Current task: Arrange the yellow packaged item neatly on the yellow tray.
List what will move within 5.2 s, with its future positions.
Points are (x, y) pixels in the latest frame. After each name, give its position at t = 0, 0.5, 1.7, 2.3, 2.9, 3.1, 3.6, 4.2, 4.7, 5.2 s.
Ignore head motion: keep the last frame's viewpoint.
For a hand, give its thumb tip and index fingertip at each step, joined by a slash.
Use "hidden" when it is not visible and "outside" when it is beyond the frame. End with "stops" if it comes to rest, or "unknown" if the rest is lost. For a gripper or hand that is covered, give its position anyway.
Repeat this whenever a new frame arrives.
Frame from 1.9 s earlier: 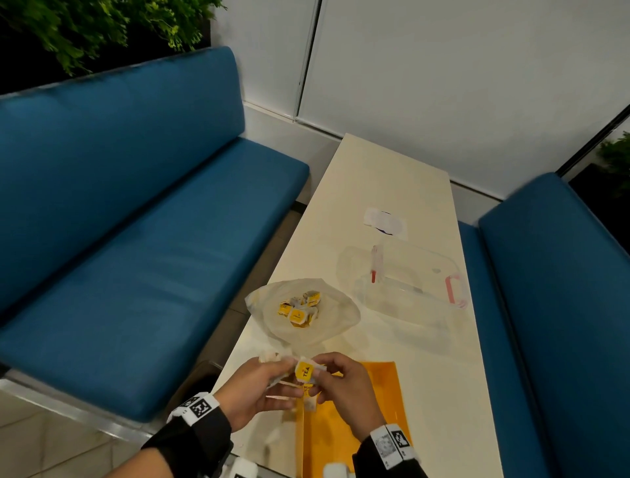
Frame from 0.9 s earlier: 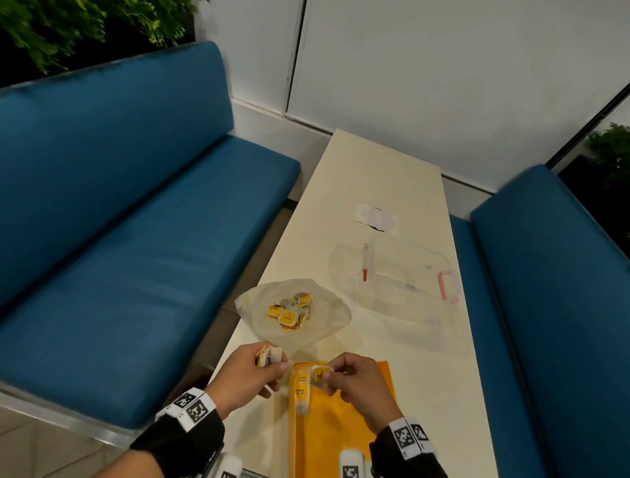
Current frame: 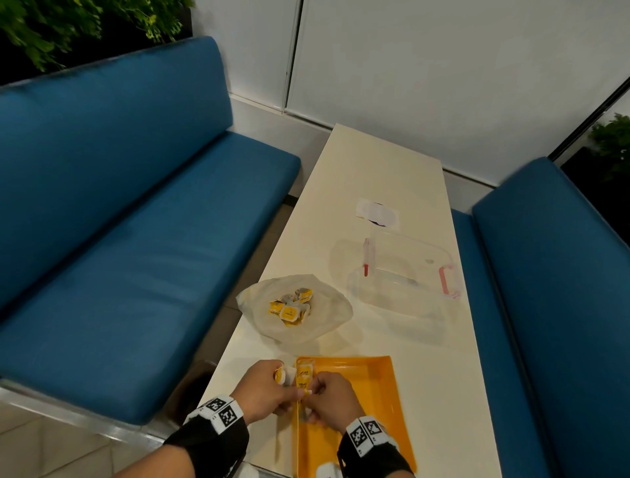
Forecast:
small bunch of yellow-tagged tea bags: (285, 375) (285, 375) (279, 366) (273, 357) (268, 354) (260, 349) (261, 359) (283, 377) stops
yellow-tagged tea bag: hidden hidden hidden hidden (290, 365) (292, 374) (310, 375) (311, 415) (309, 412) (306, 413)
left hand: (304, 394)/(289, 388) (302, 393)/(293, 388) (290, 381)/(293, 361) (293, 384)/(288, 362) (286, 354)/(289, 354) (280, 350)/(280, 353) (273, 357)/(276, 362) (305, 398)/(293, 388) stops
right hand: (306, 400)/(311, 396) (314, 397)/(311, 391) (296, 364)/(296, 364) (282, 364)/(288, 363) (294, 364)/(297, 360) (296, 375)/(299, 372) (318, 372)/(321, 373) (308, 413)/(311, 408) (313, 415)/(316, 401) (310, 418)/(306, 415)

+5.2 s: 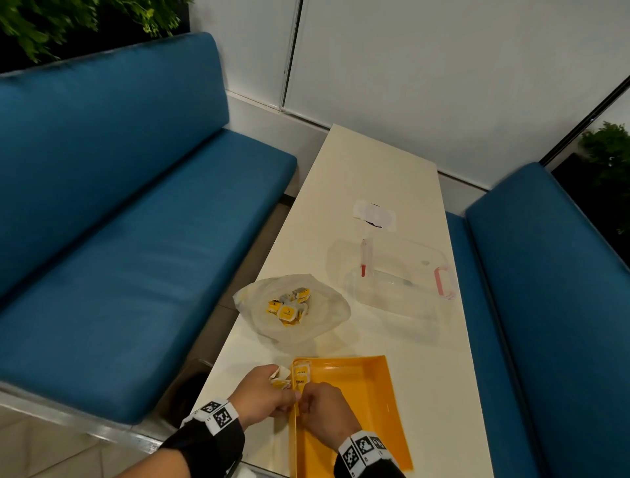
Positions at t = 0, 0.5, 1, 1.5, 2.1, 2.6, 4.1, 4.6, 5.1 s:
small bunch of yellow-tagged tea bags: (281, 376) (271, 377) (267, 363) hidden hidden hidden hidden hidden hidden
yellow-tagged tea bag: hidden hidden (285, 370) (289, 364) (307, 425) (305, 425) (296, 420) stops
yellow-tagged tea bag: hidden hidden hidden (265, 366) hidden hidden (288, 362) (293, 363) (298, 429)
left hand: (299, 399)/(291, 391) (271, 347)/(290, 377) (287, 366)/(284, 368) (285, 374)/(282, 371) (297, 383)/(274, 388) (302, 394)/(284, 392) (284, 368)/(284, 366) (294, 365)/(286, 361) (293, 392)/(286, 372)
right hand: (307, 417)/(304, 414) (292, 377)/(293, 368) (286, 369)/(293, 369) (294, 362)/(300, 364) (312, 421)/(312, 417) (307, 421)/(302, 421) (292, 367)/(295, 367) (293, 367)/(298, 368) (301, 434)/(303, 426)

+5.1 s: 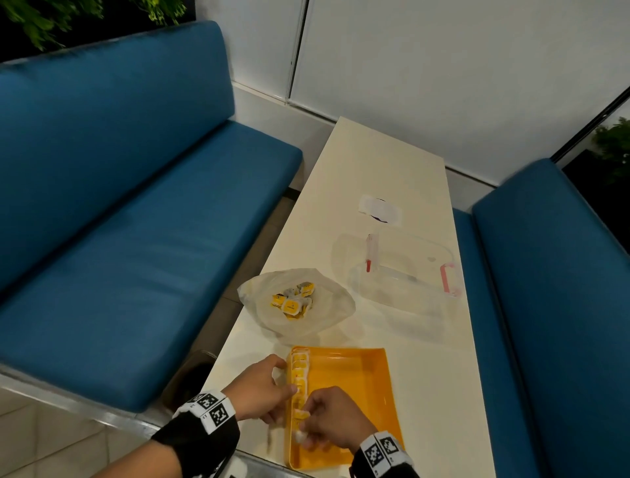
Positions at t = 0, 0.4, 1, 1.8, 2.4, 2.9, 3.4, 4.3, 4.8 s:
translucent plastic bag of tea bags: (296, 302) (296, 302) (296, 302) (296, 288) (302, 293) (302, 291) (304, 292) (309, 289) (311, 291)
left hand: (297, 385)/(289, 366) (297, 386)/(292, 367) (288, 348)/(275, 356) (291, 288)/(305, 286) (307, 307)/(313, 296) (307, 300)/(312, 295) (322, 286)/(323, 283) (324, 275)/(322, 274) (326, 295)/(327, 277)
right hand: (303, 427)/(306, 419) (301, 421)/(301, 414) (320, 361)/(333, 361) (335, 281)/(332, 282) (337, 285)/(337, 288) (338, 280)/(339, 282) (347, 281)/(346, 282) stops

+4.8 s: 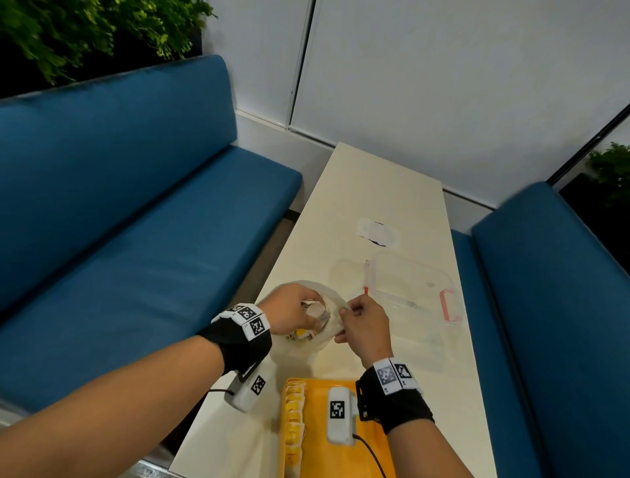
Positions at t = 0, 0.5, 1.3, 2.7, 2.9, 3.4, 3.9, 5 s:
large bunch of yellow-tagged tea bags: (313, 315) (305, 305) (290, 318) (248, 381) (240, 380) (231, 390) (256, 411) (272, 430)
yellow-tagged tea bag: hidden hidden hidden (278, 384) (283, 385) (298, 401) (304, 454) (291, 474)
left hand: (322, 325)/(323, 306) (316, 304)/(315, 290) (291, 310)/(297, 290) (259, 353)/(265, 348) (252, 353)/(257, 347) (244, 361)/(249, 356) (271, 381)/(276, 377) (290, 407)/(295, 401)
right hand: (345, 310)/(346, 313) (339, 310)/(342, 311) (307, 347)/(304, 327) (285, 378)/(275, 361) (292, 378)/(282, 379) (313, 394)/(311, 396) (315, 442)/(313, 440) outside

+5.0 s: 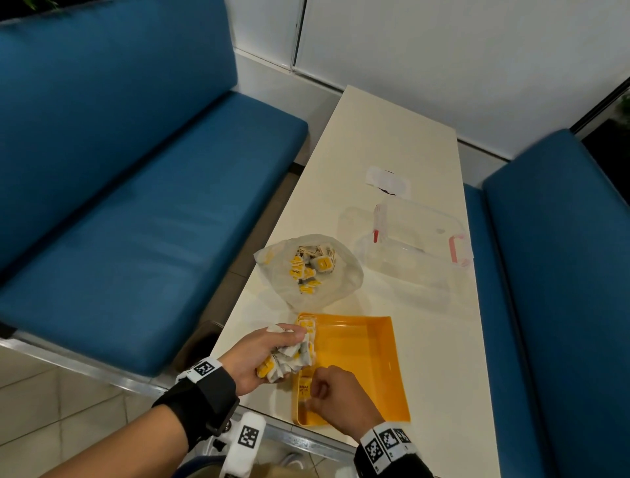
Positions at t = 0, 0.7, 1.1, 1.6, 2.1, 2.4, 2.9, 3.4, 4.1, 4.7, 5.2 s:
large bunch of yellow-tagged tea bags: (286, 355) (287, 355) (281, 352) (279, 344) (271, 329) (271, 323) (274, 322) (277, 327) (288, 343) (287, 344) (282, 343)
yellow-tagged tea bag: hidden hidden hidden (264, 357) (262, 341) (265, 336) (300, 315) (310, 393) (306, 393) (300, 392) (300, 392)
left hand: (303, 335)/(307, 332) (306, 337)/(308, 335) (300, 328)/(305, 331) (279, 307)/(298, 327) (263, 293)/(293, 310) (268, 289)/(290, 302) (273, 291)/(290, 300) (274, 294)/(290, 304) (287, 309)/(304, 322) (268, 300)/(304, 325) (268, 296)/(301, 318)
right hand: (308, 403)/(314, 399) (303, 383)/(300, 376) (322, 356)/(321, 356) (282, 344)/(285, 322) (259, 351)/(267, 333) (266, 339)/(266, 331) (309, 316)/(311, 318) (313, 392)/(318, 386) (318, 396)/(306, 389) (285, 342)/(277, 313) (279, 340)/(270, 315)

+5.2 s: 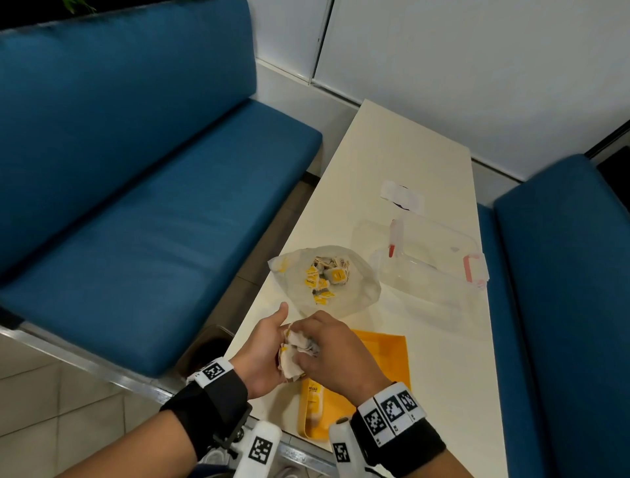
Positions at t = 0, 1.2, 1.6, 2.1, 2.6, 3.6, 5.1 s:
large bunch of yellow-tagged tea bags: (295, 354) (290, 345) (301, 349) (311, 359) (312, 360) (306, 356) (302, 334)
yellow-tagged tea bag: hidden (346, 345) (320, 418) (316, 425) (315, 422) (315, 413) (315, 413)
left hand: (285, 305)/(316, 330) (300, 313)/(310, 321) (318, 339)/(318, 323) (328, 352)/(330, 335) (329, 354)/(330, 338) (306, 316)/(327, 337) (314, 334)/(323, 310)
right hand: (295, 351)/(287, 325) (351, 339)/(355, 344) (323, 414)/(326, 411) (319, 415)/(320, 408) (309, 434)/(321, 418) (347, 350)/(347, 352) (354, 358)/(355, 362)

